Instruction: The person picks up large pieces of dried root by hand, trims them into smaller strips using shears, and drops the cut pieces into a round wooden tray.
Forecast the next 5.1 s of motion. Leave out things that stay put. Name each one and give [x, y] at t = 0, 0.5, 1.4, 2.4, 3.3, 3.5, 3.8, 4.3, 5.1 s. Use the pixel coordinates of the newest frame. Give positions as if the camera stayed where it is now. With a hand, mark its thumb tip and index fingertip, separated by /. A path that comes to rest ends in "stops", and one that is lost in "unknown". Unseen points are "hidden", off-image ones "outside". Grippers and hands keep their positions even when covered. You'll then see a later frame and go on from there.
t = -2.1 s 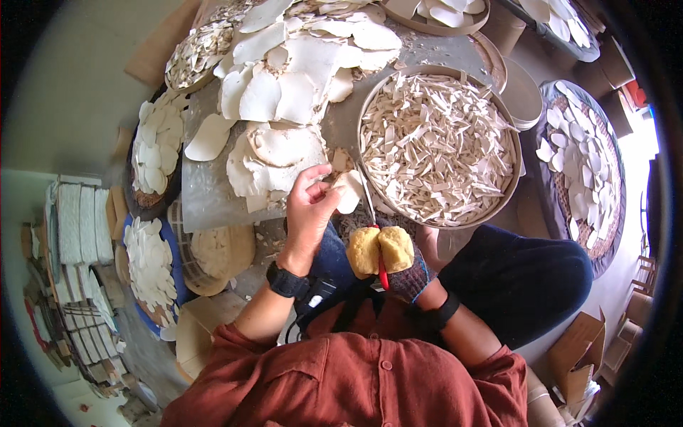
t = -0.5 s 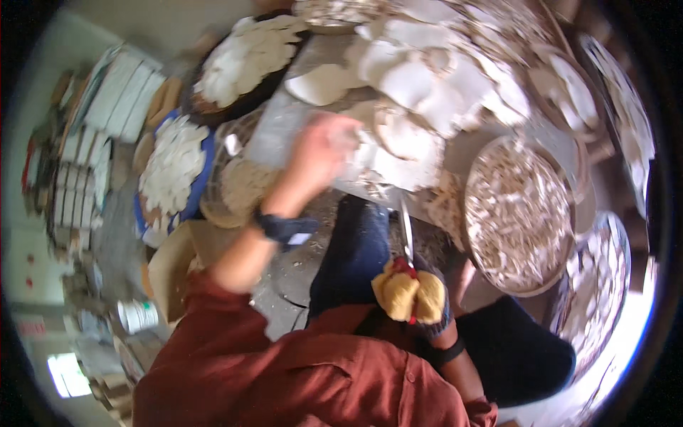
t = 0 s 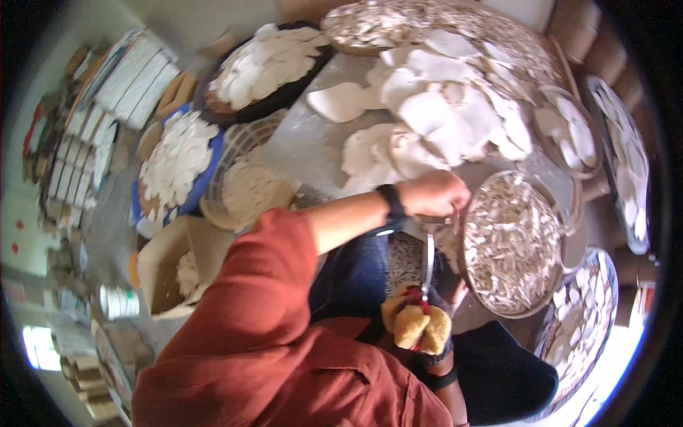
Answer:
shears with yellow padded red handles: [425, 307] [428, 284] [443, 281] [426, 283] [428, 283] [430, 277] [438, 275] [425, 276] [422, 275]
small brown-edged root scrap: hidden [435, 221] [442, 228] [390, 207] hidden hidden hidden hidden hidden
rounded white root slice: [424, 109] [424, 109] [424, 109] [424, 109] [410, 102] [432, 162] [453, 222] [435, 210] [424, 223]
left hand: [448, 205]/[454, 198] [432, 226]/[434, 209] [438, 225]/[443, 216] [387, 200]/[388, 199] [404, 104]/[403, 110] [420, 160]/[426, 159] [449, 233]/[443, 207] [437, 217]/[422, 181] [428, 234]/[431, 202]
right hand: [412, 302]/[407, 293] [429, 291]/[423, 275] [447, 290]/[439, 277] [417, 287]/[411, 279] [426, 292]/[420, 279] [414, 286]/[417, 271] [418, 281]/[424, 267] [414, 282]/[411, 270] [401, 292]/[404, 268]

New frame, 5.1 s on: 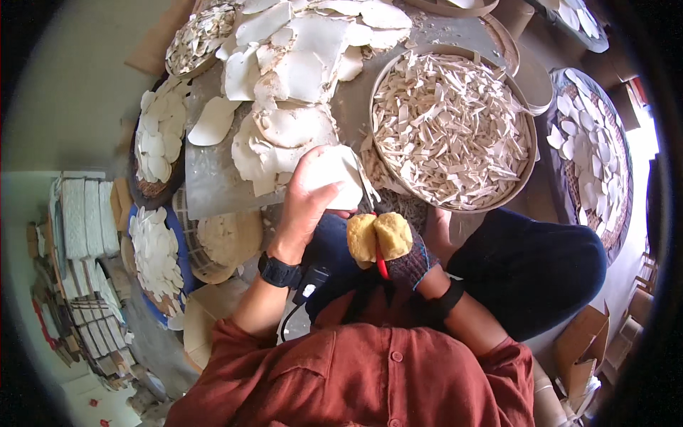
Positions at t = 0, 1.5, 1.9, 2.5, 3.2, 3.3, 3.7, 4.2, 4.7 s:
shears with yellow padded red handles: [376, 222] [417, 226] [412, 228] [405, 236] [403, 234] [403, 234] [401, 224] [394, 218] [383, 221]
rounded white root slice: [333, 177] [386, 167] [374, 173] [347, 184] hidden hidden hidden hidden hidden
brownish root slice: hidden hidden hidden hidden hidden [272, 57] [266, 70] [356, 160] [344, 163]
left hand: [344, 186]/[332, 150] [378, 168]/[380, 137] [366, 169]/[357, 137] [345, 172]/[354, 144] [262, 66]/[254, 69] [273, 65]/[257, 68] [270, 73]/[274, 65] [348, 162]/[338, 140] [342, 165]/[332, 143]
right hand: [362, 253]/[354, 227] [409, 239]/[401, 225] [400, 250]/[397, 226] [401, 252]/[397, 233] [398, 260]/[399, 246] [397, 260]/[398, 244] [408, 237]/[393, 227] [390, 235]/[378, 220] [378, 242]/[368, 224]

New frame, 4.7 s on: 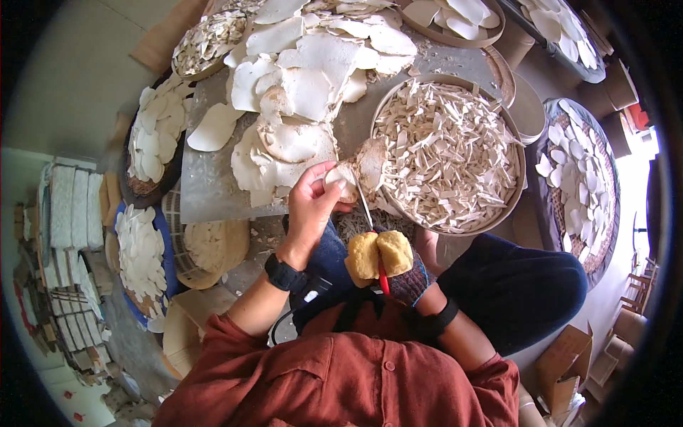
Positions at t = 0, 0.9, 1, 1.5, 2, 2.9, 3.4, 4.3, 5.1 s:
shears with yellow padded red handles: [376, 239] [361, 219] [358, 212] [345, 206] [357, 231] [367, 253] [349, 274] [370, 261] [382, 249]
brownish root slice: [343, 181] [325, 182] [320, 178] [307, 161] [318, 178] [334, 200] hidden hidden hidden
large curved root slice: [292, 141] [292, 141] [292, 141] [292, 141] [292, 141] [292, 141] [292, 141] [291, 136] [289, 159]
left hand: [341, 184]/[333, 162] [323, 182]/[319, 164] [319, 180]/[316, 161] [300, 163]/[298, 149] [312, 179]/[308, 160] [331, 195]/[329, 189] [289, 186]/[282, 180] [267, 115]/[264, 107] [261, 174]/[255, 144]
right hand: [370, 259]/[362, 242] [345, 246]/[342, 229] [342, 244]/[339, 225] [337, 226]/[332, 216] [352, 247]/[345, 237] [360, 271]/[351, 259] [352, 292]/[343, 274] [369, 272]/[358, 253] [375, 262]/[367, 251]

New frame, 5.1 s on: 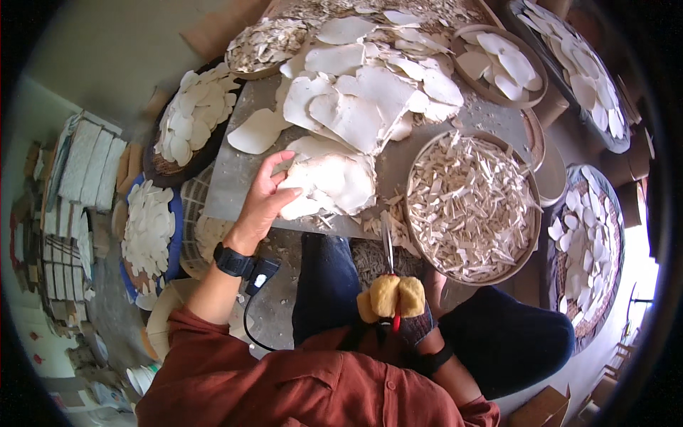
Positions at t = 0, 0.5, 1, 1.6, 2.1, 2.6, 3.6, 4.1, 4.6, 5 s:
shears with yellow padded red handles: [394, 283] [400, 266] [405, 269] [395, 271] [386, 278] [390, 277] [396, 241] [382, 265] [394, 280] [392, 280]
large curved root slice: [329, 181] [366, 215] [358, 216] [364, 222] [358, 201] [364, 203] [343, 203] [346, 212] [366, 223] [366, 225]
left hand: [301, 190]/[300, 160] [342, 235]/[340, 199] [321, 201]/[330, 195] [344, 217]/[339, 192] [361, 213]/[345, 182] [366, 214]/[355, 184] [338, 204]/[343, 187] [342, 214]/[333, 192] [365, 222]/[357, 202] [369, 227]/[356, 203]
right hand: [385, 293]/[379, 282] [401, 279]/[390, 263] [395, 283]/[387, 270] [386, 291]/[380, 271] [374, 295]/[372, 275] [375, 294]/[372, 276] [384, 264]/[386, 242] [390, 275]/[373, 265] [389, 291]/[381, 279] [375, 304]/[376, 285]

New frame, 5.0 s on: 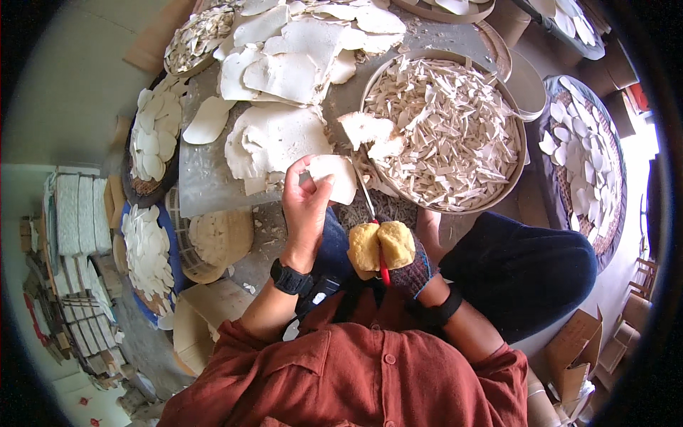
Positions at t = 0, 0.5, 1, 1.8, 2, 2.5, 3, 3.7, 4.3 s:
shears with yellow padded red handles: [377, 230] [375, 231] [368, 241] [377, 250] [372, 246] [371, 247] [368, 247] [383, 222] [380, 229]
large curved root slice: [333, 178] [336, 181] [239, 193] hidden hidden hidden hidden hidden hidden
jagged root offcut: [369, 132] [369, 132] [369, 132] [226, 68] [168, 27] hidden hidden hidden hidden
squarish white root piece: hidden hidden hidden hidden hidden [262, 75] [265, 78] [352, 166] [340, 180]
left hand: [332, 179]/[314, 158] [331, 182]/[321, 158] [232, 197]/[229, 175] [237, 66]/[245, 67] [195, 56]/[206, 53] [269, 86]/[253, 73] [265, 80]/[267, 76] [348, 168]/[343, 139] [339, 180]/[340, 155]
right hand: [364, 260]/[361, 239] [368, 255]/[365, 237] [364, 267]/[356, 248] [372, 259]/[358, 247] [367, 252]/[355, 240] [368, 262]/[360, 251] [364, 265]/[358, 247] [375, 241]/[371, 217] [370, 247]/[363, 234]

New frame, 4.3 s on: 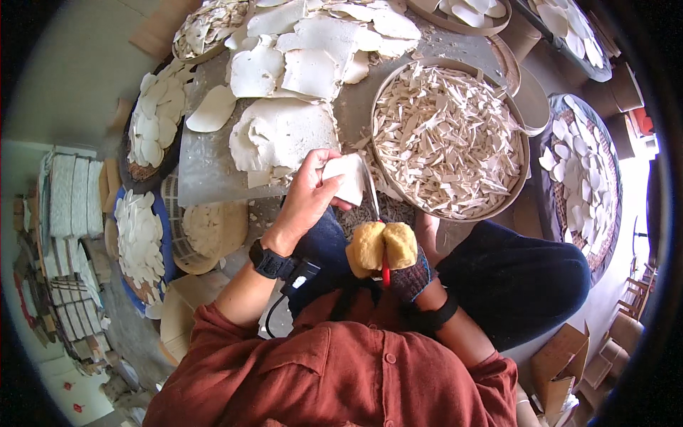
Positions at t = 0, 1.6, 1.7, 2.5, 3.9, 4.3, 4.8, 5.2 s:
shears with yellow padded red handles: [380, 230] [373, 231] [372, 232] [332, 278] [372, 226] [373, 229] stops
small white root fragment: hidden hidden hidden [254, 120] [345, 174] [352, 167] [350, 168] [345, 178]
left hand: [344, 178]/[346, 153] [333, 175]/[334, 160] [332, 176]/[335, 161] [260, 128]/[252, 129] [341, 173]/[339, 162] [344, 173]/[345, 156] [344, 165]/[345, 155] [342, 175]/[346, 170]
right hand: [370, 247]/[363, 234] [359, 256]/[358, 236] [359, 263]/[359, 240] [336, 293]/[329, 271] [358, 254]/[358, 234] [365, 247]/[360, 228] [365, 247]/[361, 232] [369, 246]/[356, 239]

